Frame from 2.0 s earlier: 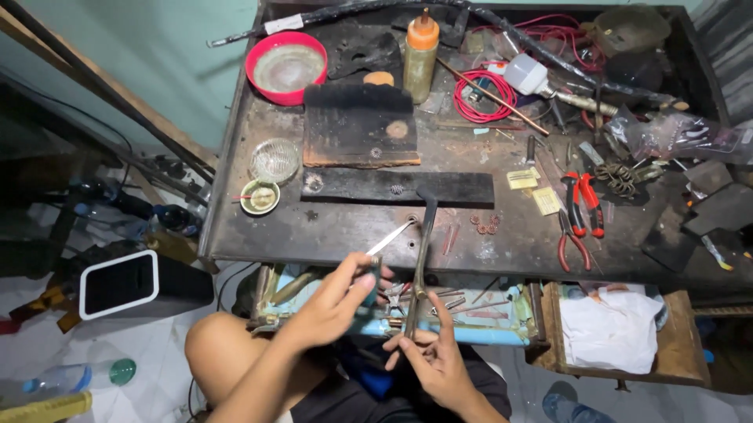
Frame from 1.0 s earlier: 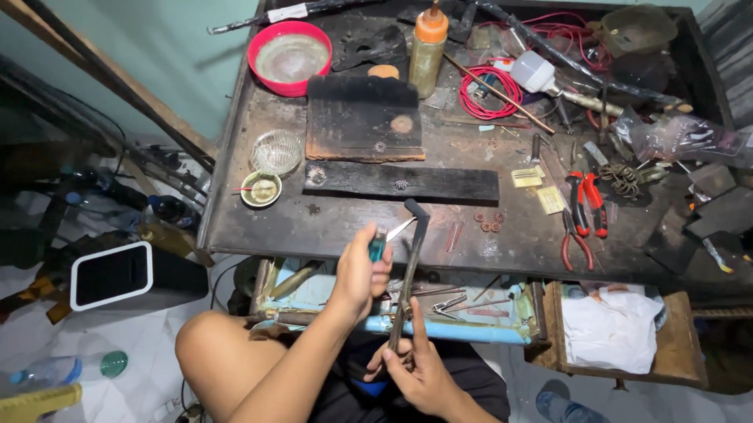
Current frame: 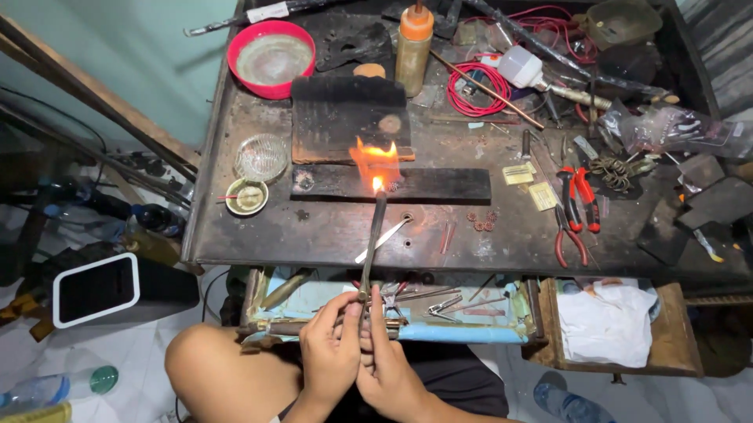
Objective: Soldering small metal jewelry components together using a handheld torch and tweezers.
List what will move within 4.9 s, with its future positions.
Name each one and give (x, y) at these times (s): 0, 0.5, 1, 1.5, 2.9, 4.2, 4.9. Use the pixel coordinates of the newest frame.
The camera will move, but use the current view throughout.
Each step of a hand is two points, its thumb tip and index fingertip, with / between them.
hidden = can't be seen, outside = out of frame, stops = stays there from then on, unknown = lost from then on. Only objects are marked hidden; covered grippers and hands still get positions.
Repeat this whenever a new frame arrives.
metal tweezers: (384, 239) (384, 239) (414, 247) (439, 194) (418, 206) stops
right hand: (349, 359)/(377, 292) (372, 275)/(362, 243) (421, 269)/(433, 245) (453, 208)/(459, 219) (436, 222)/(434, 217) stops

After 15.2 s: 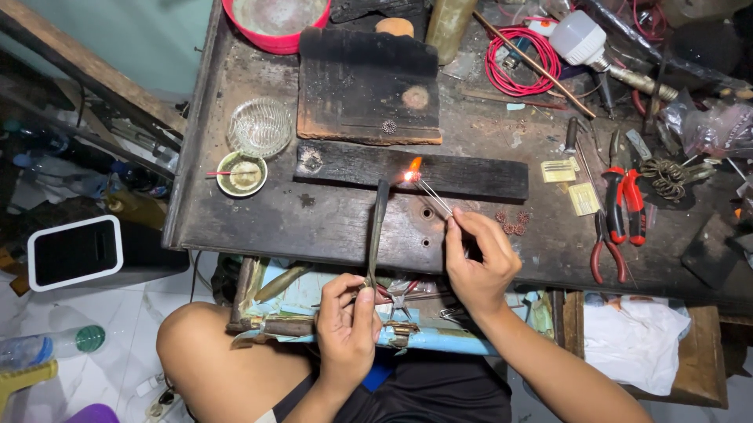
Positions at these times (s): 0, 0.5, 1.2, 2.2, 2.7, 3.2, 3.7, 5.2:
handheld gas torch: (373, 258) (374, 258) (128, 115) hidden hidden hidden hidden hidden
metal tweezers: (440, 202) (440, 202) (433, 213) (439, 228) (376, 165) (382, 157) (386, 159) (489, 217)
small round metal jewelry piece: (413, 176) (413, 176) (413, 176) (413, 176) (413, 176) (413, 176) (414, 178) (463, 180)
left hand: (366, 294)/(364, 284) (367, 294)/(365, 284) (110, 133)/(107, 117) (434, 238)/(443, 237) (368, 160)/(371, 159) (374, 157)/(376, 156) (374, 158)/(376, 162) (505, 235)/(493, 252)
right hand: (455, 219)/(455, 214) (454, 220)/(455, 215) (449, 229)/(451, 224) (429, 255)/(434, 262) (444, 245)/(443, 242) (441, 244)/(439, 242) (441, 243)/(438, 242) (521, 273)/(528, 253)

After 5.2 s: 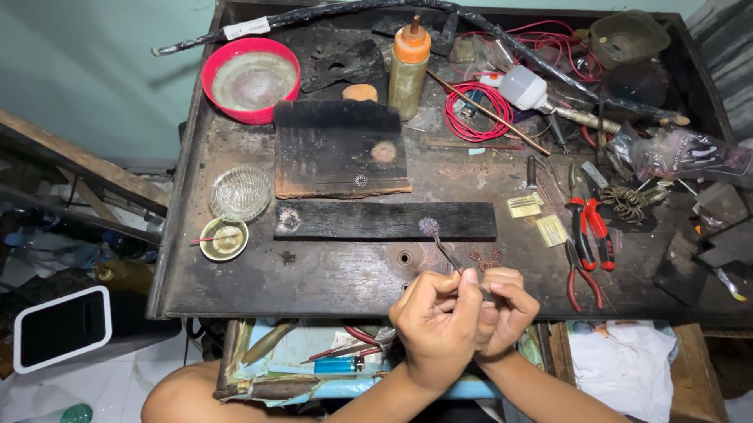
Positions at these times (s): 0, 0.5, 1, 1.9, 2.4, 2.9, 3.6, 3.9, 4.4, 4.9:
metal tweezers: (452, 261) (448, 260) (355, 212) (352, 215) (353, 218) (358, 225) (351, 220) stops
small round metal jewelry piece: (428, 226) (422, 220) (390, 214) (382, 222) stops
left hand: (468, 277)/(460, 293) (466, 271)/(458, 290) (342, 213)/(348, 213) (341, 214)/(347, 216) (344, 216)/(347, 216) (345, 222)/(351, 221) (340, 218)/(343, 218) stops
right hand: (492, 311)/(498, 289) (492, 316)/(502, 291) (461, 295)/(458, 280) (451, 285)/(451, 277) stops

